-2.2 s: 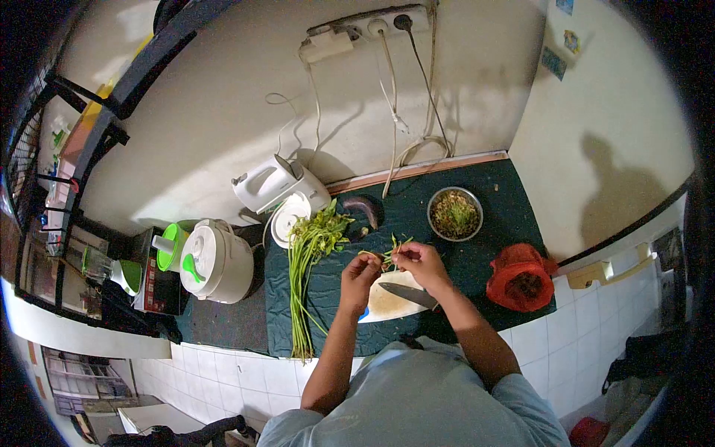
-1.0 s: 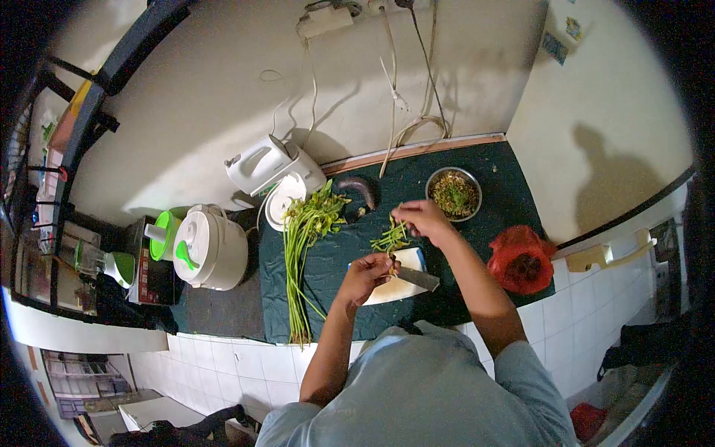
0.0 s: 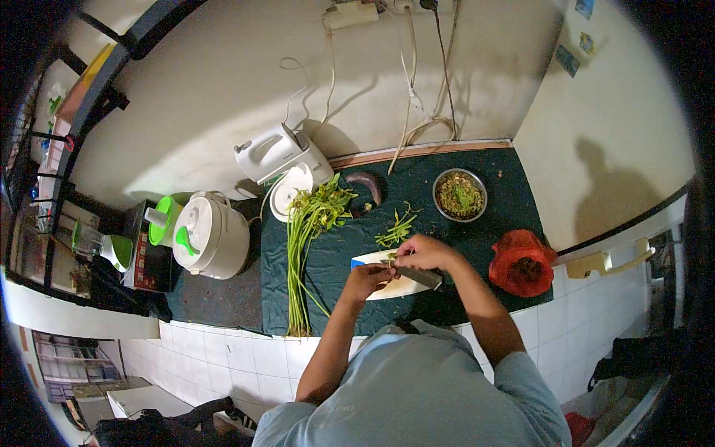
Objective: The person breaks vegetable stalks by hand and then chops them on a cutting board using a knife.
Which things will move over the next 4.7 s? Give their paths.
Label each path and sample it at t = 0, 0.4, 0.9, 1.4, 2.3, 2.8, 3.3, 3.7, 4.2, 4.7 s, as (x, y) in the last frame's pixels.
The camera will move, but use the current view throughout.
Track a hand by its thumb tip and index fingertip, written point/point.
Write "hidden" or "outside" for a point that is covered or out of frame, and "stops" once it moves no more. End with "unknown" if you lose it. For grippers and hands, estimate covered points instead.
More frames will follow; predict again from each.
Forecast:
pale vegetable stalk piece: (392, 265) (398, 262) (402, 265) (401, 252) (415, 265) (418, 250) (406, 242) (409, 250) (414, 260) (418, 256)
left hand: (392, 270)/(393, 270) (388, 264)/(393, 266) (396, 260)/(402, 262) (395, 251)/(401, 251) (416, 277)/(416, 261) (406, 271)/(405, 260) (388, 235)/(403, 238) (395, 233)/(406, 230) (412, 260)/(414, 253) (412, 267)/(409, 257)
right hand: (398, 263)/(402, 263) (405, 256)/(411, 257) (408, 270)/(410, 279) (405, 258)/(405, 259) (425, 264)/(426, 261) (433, 241)/(436, 238) (429, 256)/(431, 254) (422, 262)/(424, 257) (423, 268)/(420, 259) (424, 250)/(429, 247)

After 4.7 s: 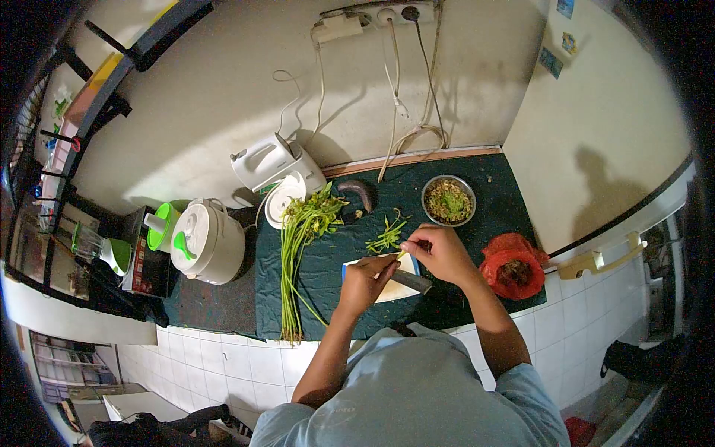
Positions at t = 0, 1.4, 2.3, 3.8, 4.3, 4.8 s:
kitchen knife with dark handle: (414, 282) (414, 282) (409, 289) (384, 302) (381, 301) (375, 294)
pale vegetable stalk piece: (400, 256) (391, 297) (383, 288) stops
left hand: (395, 266)/(393, 257) (402, 302)/(397, 288) (388, 289)/(388, 284) (378, 290)/(378, 286) (376, 296)/(377, 292) (375, 292)/(372, 289)
right hand: (405, 249)/(411, 247) (407, 302)/(412, 298) (418, 315)/(430, 307) (393, 316)/(402, 312) (392, 315)/(400, 312) (386, 309)/(395, 305)

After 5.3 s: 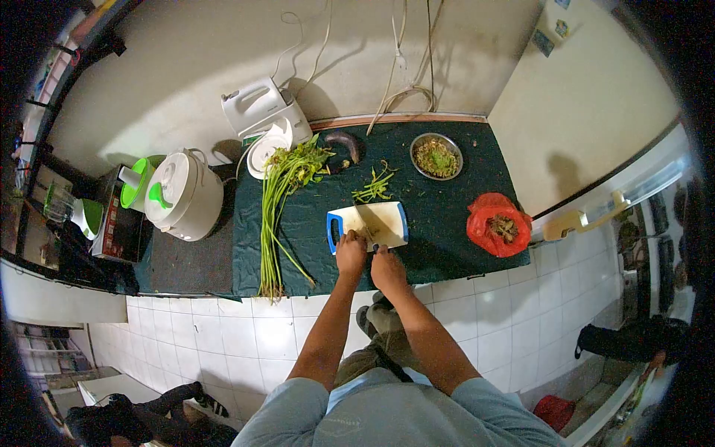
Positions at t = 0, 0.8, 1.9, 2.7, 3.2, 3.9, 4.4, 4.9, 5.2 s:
kitchen knife with dark handle: (369, 230) (367, 231) (379, 234) (387, 232) (386, 235) (379, 232) (393, 235) stops
left hand: (361, 243)/(361, 240) (361, 247)/(361, 245) (357, 275)/(358, 254) (361, 273)/(358, 252) (359, 274)/(357, 256) (370, 241)/(369, 237) (373, 191)/(377, 188) (379, 171)/(379, 168) (377, 166)/(376, 164)
right hand: (375, 256)/(384, 253) (374, 253)/(383, 250) (390, 256)/(400, 246) (398, 258)/(405, 254) (396, 263)/(404, 259) (395, 261)/(400, 245) (403, 261)/(408, 242) stops

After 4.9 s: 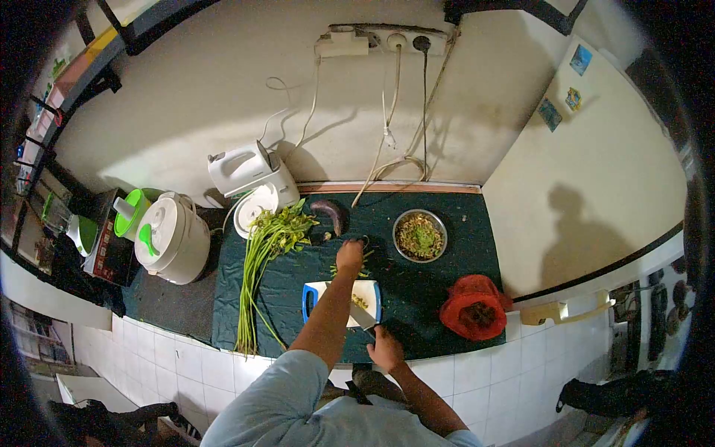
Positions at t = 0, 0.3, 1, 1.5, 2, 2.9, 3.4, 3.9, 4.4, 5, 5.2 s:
short greenish vegetable stalk piece: hidden (364, 240) (343, 256) (349, 288) (351, 328) (350, 355) (356, 354) (356, 353) (335, 346) (341, 346) (345, 356)
left hand: (357, 251)/(358, 247) (356, 245)/(356, 242) (344, 260)/(346, 257) (318, 301)/(318, 284) (344, 337)/(347, 324) (344, 365)/(348, 354) (347, 363)/(350, 355) (340, 364)/(346, 355) (326, 339)/(341, 337) (332, 346)/(335, 335) (343, 357)/(339, 339)
right hand: (370, 344)/(379, 328) (370, 343)/(378, 328) (379, 286)/(388, 268) (353, 297)/(356, 288) (358, 335)/(359, 325) (352, 355)/(355, 347) (365, 349)/(370, 343) (367, 349)/(373, 347) (341, 362)/(345, 357) (364, 354)/(365, 342) (358, 367)/(354, 351)

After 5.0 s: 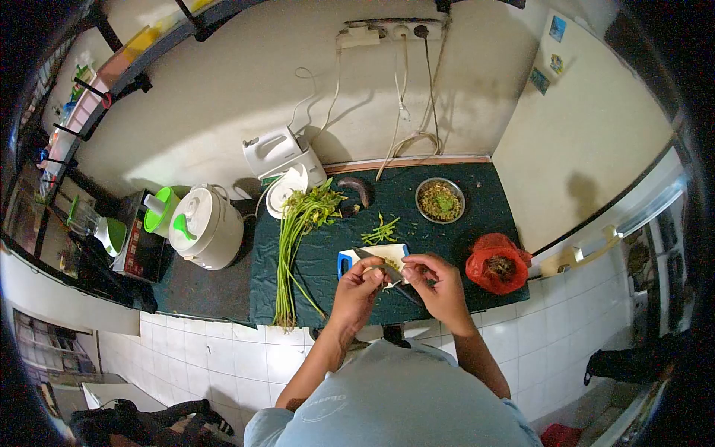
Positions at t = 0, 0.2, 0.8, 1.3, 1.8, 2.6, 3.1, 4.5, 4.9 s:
short greenish vegetable stalk piece: (385, 272) (391, 277) (400, 299) (386, 285) (378, 276) (382, 273) (380, 273) stops
left hand: (378, 271)/(380, 264) (389, 281)/(383, 268) (397, 305)/(396, 298) (372, 298)/(372, 294) (378, 278)/(375, 275) (380, 277)/(378, 274) (379, 278)/(375, 272) stops
right hand: (407, 274)/(407, 263) (404, 283)/(399, 268) (406, 299)/(409, 296) (405, 300)/(413, 283) (400, 302)/(408, 292) (395, 307)/(401, 300) (392, 305)/(400, 295) (386, 299)/(394, 290) (387, 296)/(395, 287)

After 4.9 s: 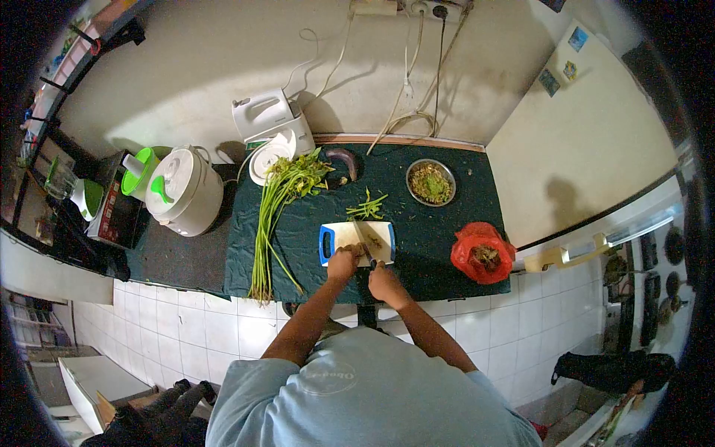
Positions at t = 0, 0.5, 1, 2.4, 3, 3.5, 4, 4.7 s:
kitchen knife with dark handle: (365, 248) (363, 250) (361, 251) (356, 259) (355, 253) (375, 249) (364, 272) (384, 271)
left hand: (357, 258)/(355, 253) (354, 260)/(355, 256) (354, 259)/(353, 254) (349, 258)/(343, 251) (348, 267)/(344, 263) (350, 280)/(352, 264) (329, 245)/(329, 241) (376, 197)/(375, 195)
right hand: (370, 275)/(379, 266) (368, 280)/(374, 274) (367, 285)/(374, 275) (365, 291)/(373, 283) (367, 284)/(372, 276) (376, 279)/(384, 269) (375, 299)/(383, 294) (391, 301)/(399, 298)

